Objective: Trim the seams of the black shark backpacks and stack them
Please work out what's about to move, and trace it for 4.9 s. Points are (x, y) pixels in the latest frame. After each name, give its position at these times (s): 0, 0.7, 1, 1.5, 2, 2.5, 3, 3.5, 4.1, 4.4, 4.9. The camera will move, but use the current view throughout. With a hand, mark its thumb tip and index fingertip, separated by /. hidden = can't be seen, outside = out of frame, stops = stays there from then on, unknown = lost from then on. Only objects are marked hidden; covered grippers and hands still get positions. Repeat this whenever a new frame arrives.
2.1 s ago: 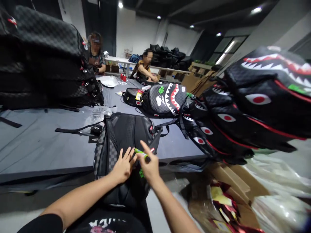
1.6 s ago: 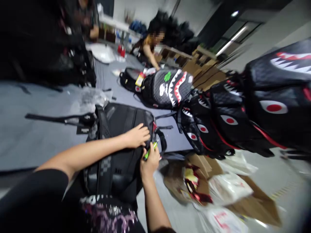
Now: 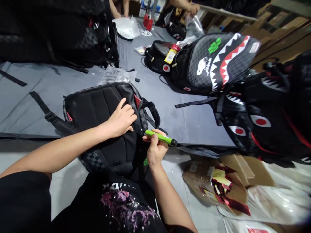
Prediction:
black checkered shark backpack: (107, 129) (107, 122) (107, 122) (107, 124) (107, 124) (105, 123) (138, 126) (139, 163) (134, 154) (132, 151) (127, 147)
green pen-shaped seam trimmer: (160, 137) (156, 132) (156, 129) (155, 128) (153, 127) (149, 124) (140, 151) (137, 149) (154, 149) (151, 143) (147, 129)
right hand: (154, 133)/(152, 131) (145, 124)/(147, 127) (144, 123)/(146, 126) (144, 122)/(145, 125) (143, 121)/(145, 124) (143, 120)/(142, 124) (129, 142)/(132, 129) (126, 145)/(127, 134) (145, 145)/(147, 134) (144, 139)/(143, 132) (135, 129)/(133, 128)

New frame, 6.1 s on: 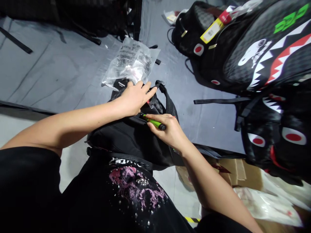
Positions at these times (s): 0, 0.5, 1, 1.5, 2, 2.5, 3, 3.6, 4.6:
black checkered shark backpack: (134, 133) (134, 133) (133, 132) (134, 132) (134, 132) (133, 142) (131, 146) (132, 146) (127, 141)
green pen-shaped seam trimmer: (155, 123) (149, 122) (149, 121) (151, 121) (152, 122) (147, 136) (129, 139) (118, 134) (108, 132)
left hand: (139, 109)/(157, 88) (140, 107)/(156, 88) (140, 107)/(155, 88) (140, 107)/(155, 88) (139, 107)/(154, 88) (136, 115)/(149, 97) (106, 132)/(119, 99) (98, 124)/(109, 98) (92, 123)/(110, 97)
right hand: (147, 123)/(142, 117) (144, 122)/(139, 116) (142, 120)/(139, 116) (146, 120)/(143, 116) (146, 120)/(143, 117) (140, 133)/(136, 128) (123, 137)/(121, 135) (112, 134)/(110, 132) (102, 132)/(99, 127)

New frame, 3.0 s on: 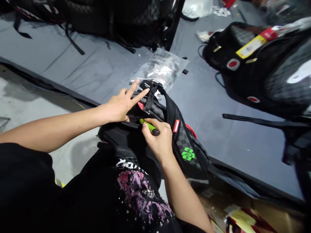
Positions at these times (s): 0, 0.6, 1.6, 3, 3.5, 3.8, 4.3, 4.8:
black checkered shark backpack: (148, 136) (148, 139) (145, 132) (140, 131) (141, 133) (142, 134) (145, 132) (146, 133)
green pen-shaped seam trimmer: (149, 126) (138, 122) (129, 118) (129, 117) (131, 116) (184, 93) (178, 94) (201, 106)
clear plastic bag of cards: (160, 70) (160, 70) (160, 70) (160, 70) (160, 70) (160, 70) (170, 74) (200, 87)
left hand: (126, 119)/(147, 89) (121, 112)/(138, 89) (116, 109)/(138, 89) (119, 108)/(139, 89) (118, 107)/(138, 89) (117, 106)/(137, 90) (117, 106)/(136, 90) (117, 105)/(134, 90)
right hand: (144, 123)/(141, 122) (133, 120)/(131, 119) (124, 117)/(122, 113) (125, 117)/(122, 113) (126, 117)/(123, 113) (169, 93)/(162, 88) (171, 98)/(175, 88) (193, 107)/(202, 105)

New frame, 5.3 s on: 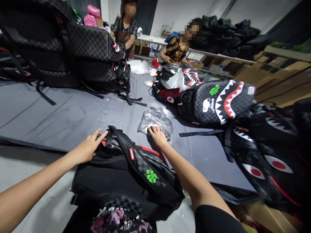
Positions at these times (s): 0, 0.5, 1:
black checkered shark backpack: (126, 175) (125, 174) (118, 186)
green pen-shaped seam trimmer: (161, 133) (160, 133) (118, 155)
small black card: (151, 130) (149, 133) (106, 152)
left hand: (91, 151)/(106, 132) (94, 154)/(107, 132) (97, 154)/(95, 134)
right hand: (154, 133)/(150, 128) (150, 131)/(150, 131) (113, 153)/(109, 151)

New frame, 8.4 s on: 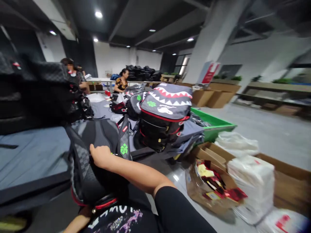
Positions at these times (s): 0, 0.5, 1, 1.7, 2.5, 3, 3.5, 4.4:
green pen-shaped seam trimmer: (113, 154) (108, 148) (116, 151) (119, 149) (120, 142) (120, 144) (120, 145) (117, 143)
black checkered shark backpack: (97, 159) (93, 160) (97, 163) (90, 155) (87, 144) (86, 149) (86, 153) (85, 152)
right hand: (96, 158)/(92, 147) (106, 140)/(106, 146) (112, 155)/(112, 146) (115, 150)/(115, 146) (114, 140)/(116, 143) (114, 143)/(115, 144) (114, 144)/(114, 145) (113, 144)/(112, 137)

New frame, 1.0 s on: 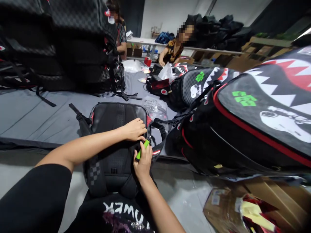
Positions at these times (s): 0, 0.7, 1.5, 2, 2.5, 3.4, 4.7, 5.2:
green pen-shaped seam trimmer: (142, 150) (147, 151) (152, 143) (151, 144) (150, 145) (151, 154) (134, 155) (139, 150)
black checkered shark backpack: (117, 149) (112, 139) (111, 124) (109, 129) (108, 135) (106, 139) (126, 169) (130, 164)
left hand: (146, 140)/(142, 132) (136, 135)/(133, 125) (140, 139)/(135, 138) (137, 139)/(134, 138) (138, 139)/(134, 137) (128, 136)/(123, 131) (124, 139)/(126, 118) (125, 142)/(131, 119)
right hand: (135, 152)/(139, 142) (141, 150)/(143, 144) (144, 137)/(145, 140) (143, 139)/(143, 140) (142, 140)/(142, 141) (143, 152)/(145, 140) (129, 156)/(127, 148) (134, 151)/(132, 144)

